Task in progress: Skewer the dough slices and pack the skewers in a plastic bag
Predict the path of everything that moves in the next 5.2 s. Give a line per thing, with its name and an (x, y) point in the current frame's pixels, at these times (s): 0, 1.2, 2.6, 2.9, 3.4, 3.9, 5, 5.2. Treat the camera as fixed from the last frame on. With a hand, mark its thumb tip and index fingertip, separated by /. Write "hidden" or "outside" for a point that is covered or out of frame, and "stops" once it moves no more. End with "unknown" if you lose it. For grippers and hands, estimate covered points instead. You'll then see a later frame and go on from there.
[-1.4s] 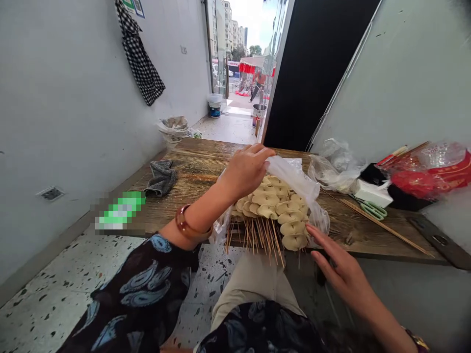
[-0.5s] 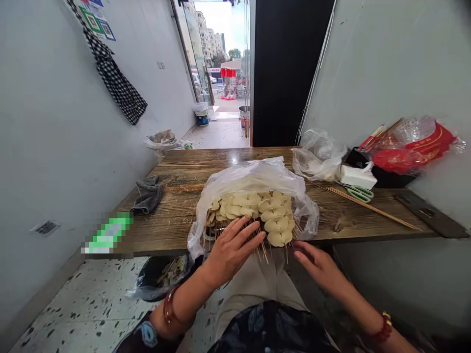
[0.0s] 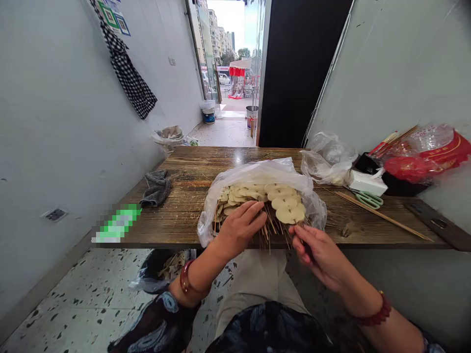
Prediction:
translucent white plastic bag: (263, 184) (263, 184) (260, 171) (261, 172) (260, 182) (260, 182) (260, 183) (260, 187)
small bunch of dough skewers: (288, 206) (286, 201) (267, 182) (268, 179) (268, 178) (268, 178) hidden hidden
left hand: (259, 223)/(267, 218) (254, 217)/(262, 210) (259, 168)/(264, 148) (260, 170)/(266, 149) (198, 207)/(199, 197) (212, 245)/(206, 236) (209, 227)/(208, 222) (209, 227)/(205, 226)
right hand: (293, 225)/(289, 235) (305, 225)/(305, 226) (267, 194)/(268, 199) (264, 182)/(265, 190) (298, 261)/(297, 272) (269, 237)/(269, 229) (261, 227)/(254, 225) (258, 230)/(254, 228)

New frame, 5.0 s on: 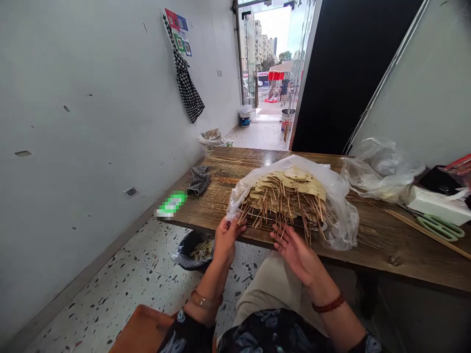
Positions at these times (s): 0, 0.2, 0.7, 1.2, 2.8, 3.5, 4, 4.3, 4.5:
translucent white plastic bag: (293, 184) (292, 188) (297, 187) (296, 186) (301, 185) (302, 188) (298, 195) (306, 199) (305, 204)
metal tray piled with dough skewers: (284, 201) (284, 206) (288, 204) (287, 202) (294, 200) (294, 204) (294, 206) (294, 211) (294, 219)
left hand: (240, 218)/(239, 214) (240, 218)/(236, 217) (246, 223)/(243, 225) (246, 231)/(243, 230) (243, 238)/(242, 241) (256, 243)/(253, 244) (242, 235)/(238, 239) (232, 217)/(221, 202) (232, 212)/(229, 202)
right hand: (289, 228)/(282, 226) (286, 230)/(282, 227) (286, 227)/(285, 229) (279, 215)/(278, 221) (290, 219)/(288, 224) unknown

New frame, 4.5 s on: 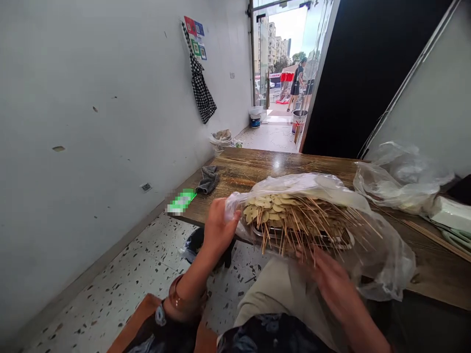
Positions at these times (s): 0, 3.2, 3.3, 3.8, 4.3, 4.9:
translucent white plastic bag: (313, 208) (301, 212) (299, 211) (295, 210) stops
metal tray piled with dough skewers: (300, 223) (304, 222) (305, 222) (307, 221) (308, 218) (307, 215)
left hand: (238, 211)/(236, 201) (248, 246)/(252, 233) unknown
right hand: (313, 254)/(308, 251) (248, 219)/(242, 231) (245, 217)/(243, 228) (245, 228)/(253, 236) (253, 222)/(256, 235) (255, 226)/(261, 239)

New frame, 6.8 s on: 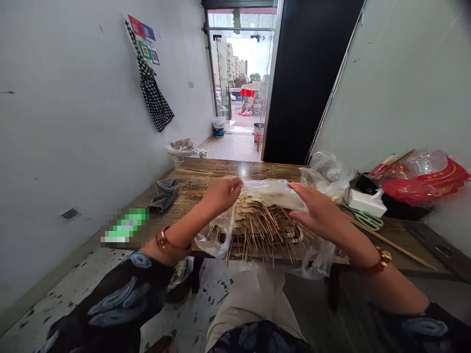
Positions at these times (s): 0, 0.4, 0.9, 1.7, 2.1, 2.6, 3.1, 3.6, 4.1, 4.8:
translucent white plastic bag: (265, 211) (279, 215) (279, 217) (284, 209) (284, 209) (273, 209) (274, 215) (273, 217) (259, 233) (261, 231)
left hand: (240, 187)/(244, 189) (249, 195)/(247, 202) (248, 226)/(251, 233) (283, 196)/(286, 199) (286, 177)/(286, 185) (283, 178)/(285, 186) (283, 181)/(285, 188) (284, 184)/(291, 186) (274, 263)/(292, 258) (231, 260)/(231, 232)
right hand: (292, 210)/(285, 186) (312, 220)/(296, 222) (318, 261)/(305, 267) (316, 263)/(293, 249) (281, 226)/(268, 221) (283, 237)/(271, 231) (285, 237)/(274, 232) (292, 238)/(286, 230) (324, 268)/(315, 248) (326, 298)/(305, 291)

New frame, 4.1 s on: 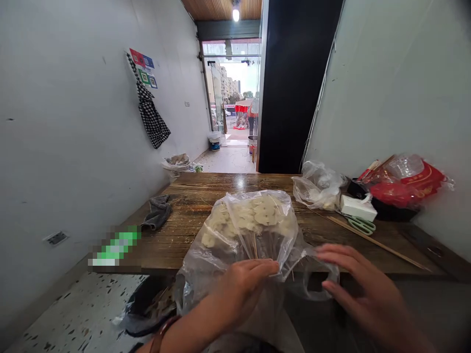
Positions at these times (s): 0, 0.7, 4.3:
left hand: (266, 275)/(284, 270) (226, 277)/(225, 246) (226, 314)/(212, 298)
right hand: (316, 278)/(306, 257) (327, 313)/(304, 306) (319, 320)/(316, 304)

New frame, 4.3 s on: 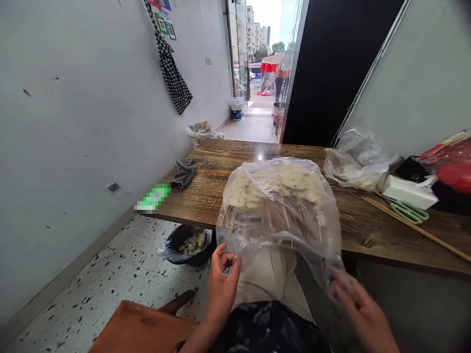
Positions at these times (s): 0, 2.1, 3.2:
left hand: (242, 264)/(230, 249) (266, 273)/(269, 270) (273, 252)/(278, 266)
right hand: (332, 287)/(330, 273) (276, 252)/(272, 266) (279, 258)/(275, 271)

